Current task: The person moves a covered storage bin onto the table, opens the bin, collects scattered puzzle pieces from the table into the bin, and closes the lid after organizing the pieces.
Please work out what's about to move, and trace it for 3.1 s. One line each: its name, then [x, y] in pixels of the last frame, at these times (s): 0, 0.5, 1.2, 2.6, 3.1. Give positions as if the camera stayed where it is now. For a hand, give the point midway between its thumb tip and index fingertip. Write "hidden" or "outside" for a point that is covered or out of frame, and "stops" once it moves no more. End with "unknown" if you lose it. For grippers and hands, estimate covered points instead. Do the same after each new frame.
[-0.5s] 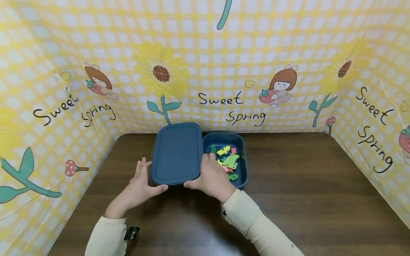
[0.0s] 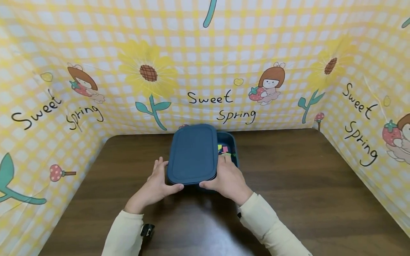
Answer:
dark blue bin lid: [193, 154] [212, 154] [214, 156] [215, 157] hidden
left hand: [169, 171] [187, 170] [191, 171] [190, 171] unknown
right hand: [201, 170] [219, 175] [222, 176] [225, 174] unknown

